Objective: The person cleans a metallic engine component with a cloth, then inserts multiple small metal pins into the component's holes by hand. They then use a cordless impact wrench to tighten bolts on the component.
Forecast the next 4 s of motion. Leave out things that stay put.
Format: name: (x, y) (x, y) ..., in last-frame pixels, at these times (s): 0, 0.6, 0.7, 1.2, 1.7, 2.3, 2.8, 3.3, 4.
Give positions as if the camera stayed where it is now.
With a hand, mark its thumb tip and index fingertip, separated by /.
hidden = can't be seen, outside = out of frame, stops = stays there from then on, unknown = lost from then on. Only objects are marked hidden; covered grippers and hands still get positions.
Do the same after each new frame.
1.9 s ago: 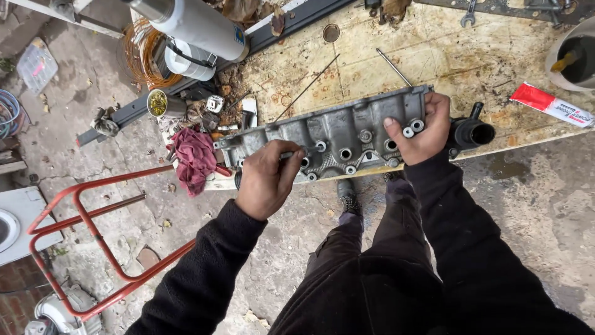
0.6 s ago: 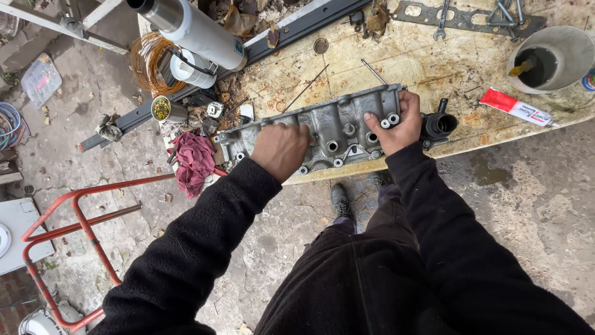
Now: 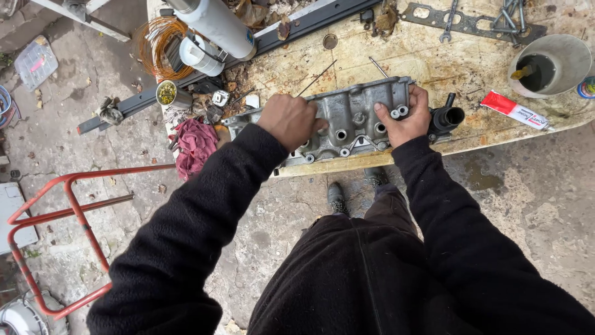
left hand: (328, 126)/(301, 121) (329, 125)/(311, 119) (328, 127)/(302, 123) (327, 121)/(306, 121) (322, 118)/(304, 119) (330, 118)/(314, 119) (324, 122)/(308, 119) (323, 124)/(310, 124) (324, 124)/(309, 128)

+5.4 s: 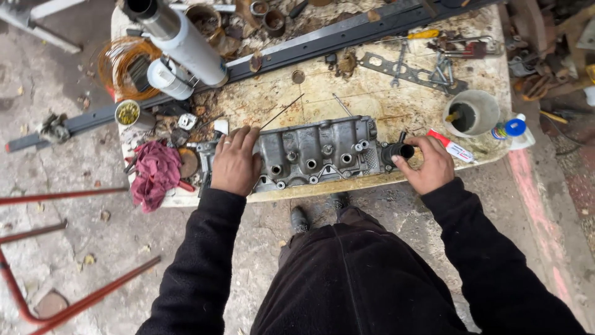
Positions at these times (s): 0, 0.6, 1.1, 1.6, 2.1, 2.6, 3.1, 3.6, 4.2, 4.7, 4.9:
aluminium cylinder head: (296, 155) (313, 155) (301, 152) (311, 146) (303, 154) (302, 155) (300, 154) (302, 150) (313, 145) stops
long steel bolt: hidden hidden hidden (452, 62) (381, 135) (370, 146) (369, 145) (370, 141) (379, 139) (390, 141) (390, 141)
left hand: (257, 156)/(256, 127) (268, 156)/(263, 134) (257, 157)/(249, 137) (267, 145)/(260, 127) (265, 152)/(257, 132) (266, 154)/(258, 133) (267, 154)/(259, 133) (266, 150)/(261, 130) (274, 149)/(266, 130) (272, 151)/(262, 132) (263, 154)/(258, 132)
right hand: (396, 158)/(409, 143) (459, 95)/(465, 92) (443, 89)/(451, 81) (455, 66)/(465, 54) (387, 136)/(394, 123) (378, 153)/(383, 142) (374, 144)/(386, 142) (372, 136)/(385, 141) (377, 155)/(382, 148) (416, 82)/(419, 77) (431, 85)/(422, 79)

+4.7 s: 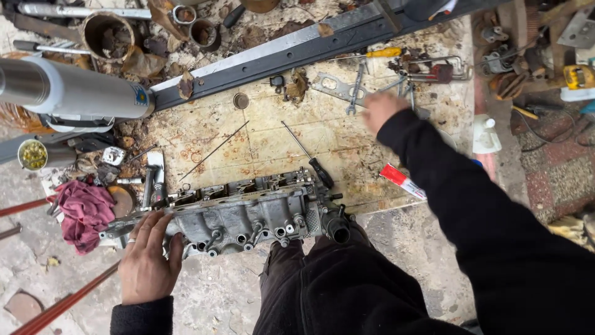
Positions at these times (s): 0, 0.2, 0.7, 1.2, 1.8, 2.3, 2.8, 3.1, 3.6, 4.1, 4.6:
aluminium cylinder head: (226, 219) (224, 226) (226, 231) (213, 240) (217, 246) (218, 241) (219, 240) (222, 239) (225, 239) (247, 231) (252, 228)
long steel bolt: hidden hidden hidden (169, 255) (153, 253) (176, 238) hidden hidden hidden (207, 237) (207, 237)
left hand: (177, 236)/(165, 215) (166, 243)/(158, 219) (148, 244)/(153, 211) (142, 220)/(153, 203) (146, 221)/(155, 204) (145, 215)/(158, 200) (146, 214)/(157, 199) (147, 212)/(159, 197) (145, 212)/(160, 198) (150, 217)/(159, 198) (140, 239)/(144, 218)
right hand: (360, 115)/(365, 105) (385, 101)/(377, 92) (395, 53)/(390, 51) (176, 258)/(171, 254) (154, 254)/(147, 252) (172, 242)/(174, 235) (164, 245)/(179, 231) (166, 247)/(188, 229) (158, 251)/(198, 244) (518, 177)/(515, 187) (467, 115)/(474, 112)

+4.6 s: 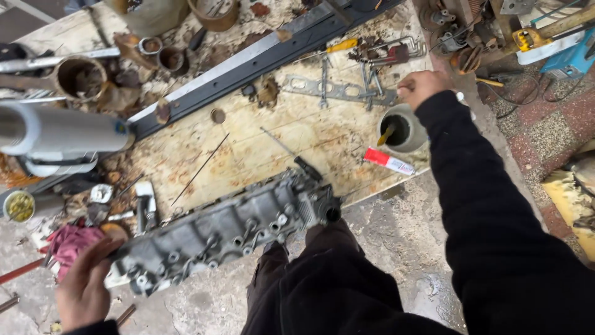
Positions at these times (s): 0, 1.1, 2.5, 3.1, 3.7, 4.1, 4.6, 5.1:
aluminium cylinder head: (223, 233) (237, 223) (213, 244) (205, 244) (208, 240) (206, 238) (214, 239) (219, 232)
long steel bolt: hidden (355, 158) (145, 292) hidden hidden hidden hidden hidden
left hand: (106, 261)/(108, 241) (124, 247)/(125, 229) (126, 244)/(131, 225) (132, 236)/(135, 220) (135, 229)/(139, 213) (136, 229)/(140, 214) (136, 233)/(140, 217) (117, 247)/(121, 229)
right hand: (397, 90)/(402, 86) (360, 161)/(360, 153) (156, 293)/(149, 289) (153, 289)/(145, 292) (167, 273)/(153, 272) (166, 273)/(160, 259) (170, 273)/(160, 258) (158, 275)/(151, 268)

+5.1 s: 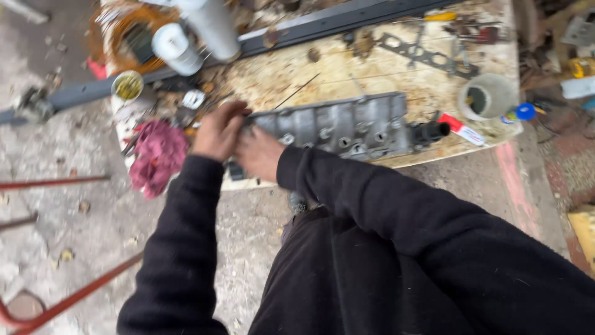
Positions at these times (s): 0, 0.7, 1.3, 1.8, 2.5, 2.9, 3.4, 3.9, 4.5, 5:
aluminium cylinder head: (327, 130) (297, 162) (315, 148) (321, 136) (318, 138) (321, 144) (310, 156) (314, 153) (332, 149) (338, 135)
long steel bolt: hidden hidden (483, 41) (288, 141) stops
left hand: (237, 118)/(244, 104) (201, 147)/(202, 139) (218, 133)/(220, 119) (233, 117)/(236, 103) (236, 118)/(237, 104) (229, 124)/(229, 111) (214, 133)/(215, 126) (217, 124)/(217, 120) (235, 122)/(235, 116) (250, 108)/(255, 101)
right hand: (251, 166)/(247, 158) (454, 69)/(459, 68) (478, 45)/(480, 43) (292, 145)/(291, 137) (343, 123)/(349, 90) (476, 71)/(481, 67) (454, 72)/(465, 72) (441, 103)/(456, 101) (460, 80)/(473, 82) (441, 155)/(443, 152)

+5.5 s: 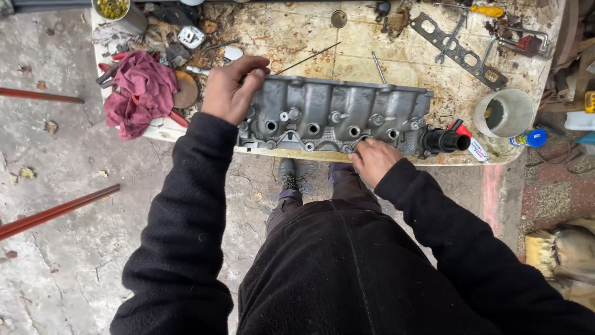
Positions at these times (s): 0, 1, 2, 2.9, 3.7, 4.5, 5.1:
aluminium cylinder head: (335, 114) (323, 126) (321, 124) (294, 104) (303, 82) stops
short steel bolt: (356, 147) (349, 154) (307, 145) hidden hidden hidden hidden
pink cloth rag: (139, 92) (139, 92) (139, 92) (139, 92) (139, 92) (137, 92) (218, 180)
chrome socket: (197, 70) (197, 70) (197, 70) (197, 70) hidden hidden (207, 195)
left hand: (255, 70)/(264, 62) (256, 74)/(264, 66) (261, 73)/(266, 63) (245, 69)/(254, 59) (201, 82)/(200, 83) (143, 94)/(139, 68) (232, 186)/(229, 170)
right hand: (351, 156)/(361, 155) (352, 156)/(356, 160) (308, 150)/(313, 149) (311, 120)/(335, 83) (335, 140)/(354, 85) (338, 175)/(348, 127) (232, 166)/(216, 162)

